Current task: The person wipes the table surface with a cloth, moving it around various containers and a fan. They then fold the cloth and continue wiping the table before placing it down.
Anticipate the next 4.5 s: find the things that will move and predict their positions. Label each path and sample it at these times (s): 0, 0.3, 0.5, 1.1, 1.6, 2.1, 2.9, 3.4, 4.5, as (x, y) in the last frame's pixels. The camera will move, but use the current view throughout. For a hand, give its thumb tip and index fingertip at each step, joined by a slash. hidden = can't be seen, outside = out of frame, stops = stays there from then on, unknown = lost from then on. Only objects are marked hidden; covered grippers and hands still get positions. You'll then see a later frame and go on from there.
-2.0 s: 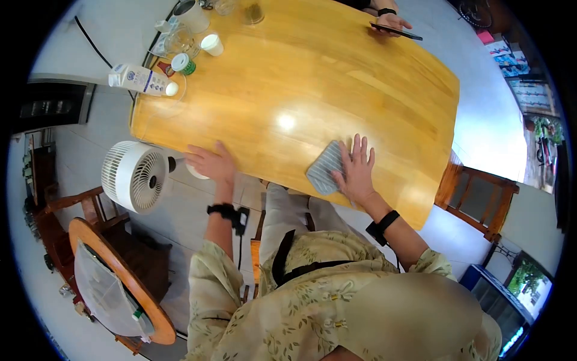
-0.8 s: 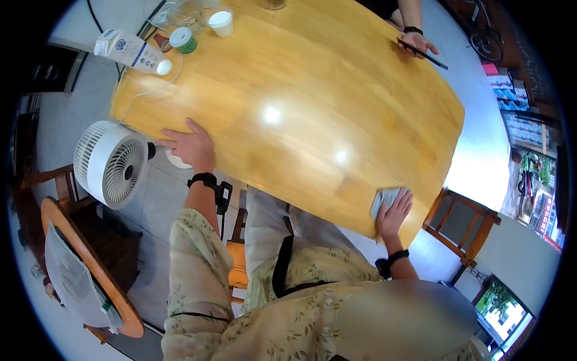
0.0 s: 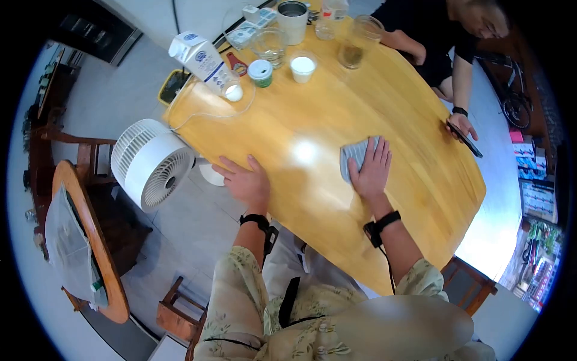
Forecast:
gray striped cloth: (359, 159) (326, 126) (273, 130) (322, 235) (411, 258) (324, 181) (200, 139) (250, 153) (449, 242)
left hand: (254, 155)/(225, 155) (252, 155)/(223, 155) (252, 155)/(223, 156) (252, 156)/(221, 159) (243, 157)/(218, 164) (240, 155)/(214, 164) (237, 159)/(215, 163) (243, 157)/(216, 159) (262, 158)/(236, 155)
right hand: (355, 159)/(378, 138) (302, 122)/(323, 98) (265, 135)/(276, 108) (324, 239)/(324, 218) (408, 253)/(424, 242) (324, 183)/(324, 158) (201, 144)/(190, 124) (251, 165)/(240, 146) (448, 240)/(460, 238)

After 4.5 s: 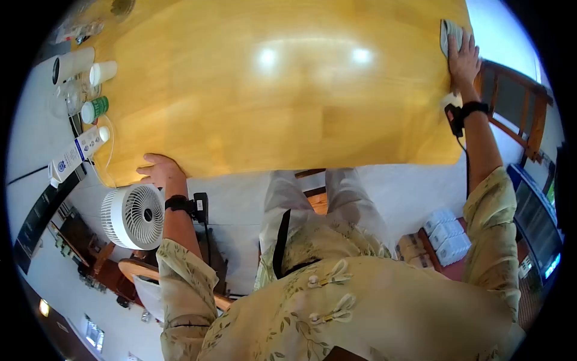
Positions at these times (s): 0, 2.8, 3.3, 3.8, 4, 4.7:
gray striped cloth: (452, 38) hidden (448, 110) (450, 120) (445, 120) (290, 135)

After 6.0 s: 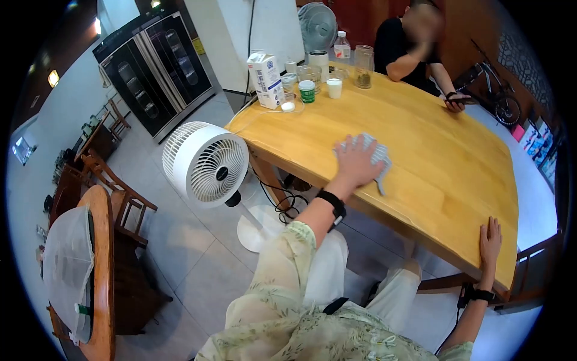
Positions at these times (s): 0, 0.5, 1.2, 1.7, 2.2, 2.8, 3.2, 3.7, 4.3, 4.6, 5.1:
gray striped cloth: (368, 156) (284, 128) (273, 134) (306, 168) (260, 148) (257, 163) (256, 175) (253, 180) (261, 164) (289, 175) (301, 144)
left hand: (383, 162)/(375, 139) (297, 127)/(284, 114) (285, 136)/(268, 126) (313, 164)/(292, 164) (257, 140)/(266, 140) (255, 158)/(249, 155) (256, 170)/(244, 167) (249, 177)/(242, 176) (261, 157)/(270, 156) (289, 165)/(296, 164) (308, 146)/(293, 132)

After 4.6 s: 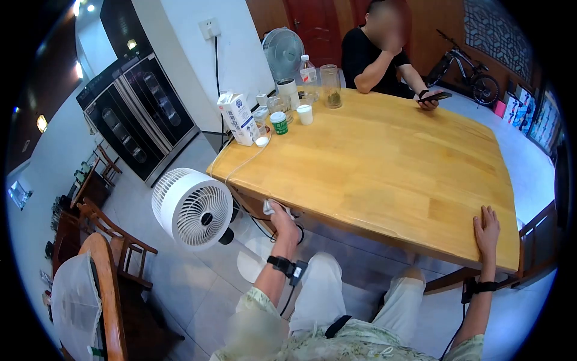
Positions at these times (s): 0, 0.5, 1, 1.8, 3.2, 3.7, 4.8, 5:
gray striped cloth: (272, 208) (278, 178) (404, 210) (356, 210) (462, 222) (479, 225) (421, 195) (470, 188)
left hand: (271, 200)/(278, 197) (285, 178)/(269, 167) (416, 223)/(423, 202) (353, 232)/(365, 201) (436, 201)/(434, 172) (358, 174)/(344, 158) stops
right hand: (478, 218)/(485, 206) (478, 218)/(486, 208) (480, 219)/(489, 208) (482, 220)/(489, 211) (454, 224)/(463, 205) (477, 228)/(481, 211) (415, 206)/(412, 181) (463, 190)/(468, 174)

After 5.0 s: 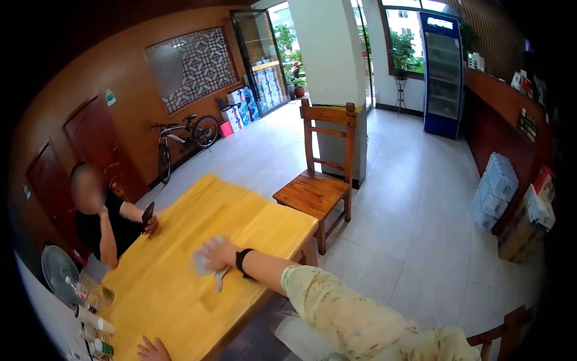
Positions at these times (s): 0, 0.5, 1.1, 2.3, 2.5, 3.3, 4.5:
gray striped cloth: (210, 256) (250, 224) (226, 215) (226, 222) (265, 210) (189, 345) (309, 229)
right hand: (205, 267)/(200, 250) (251, 229)/(246, 214) (222, 225)/(225, 212) (221, 235)/(222, 219) (256, 225)/(257, 208) outside/(180, 348) (310, 226)/(319, 210)

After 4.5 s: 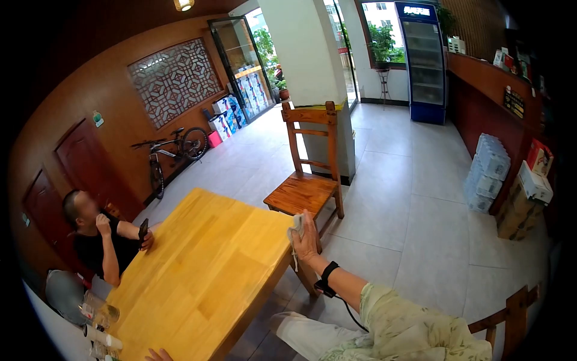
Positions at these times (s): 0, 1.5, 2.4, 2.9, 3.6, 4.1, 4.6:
gray striped cloth: (297, 231) (179, 320) (185, 329) (184, 314) (131, 331) (155, 337) (167, 335)
left hand: (161, 349)/(149, 351) (158, 350)/(145, 350) (158, 347)/(144, 347) (188, 321)/(177, 307) (138, 325)/(126, 322) (163, 338)/(151, 330) (171, 337)/(158, 328)
right hand: (294, 228)/(302, 211) (168, 339)/(159, 323) (185, 238)/(183, 238) (182, 241)/(181, 243) stops

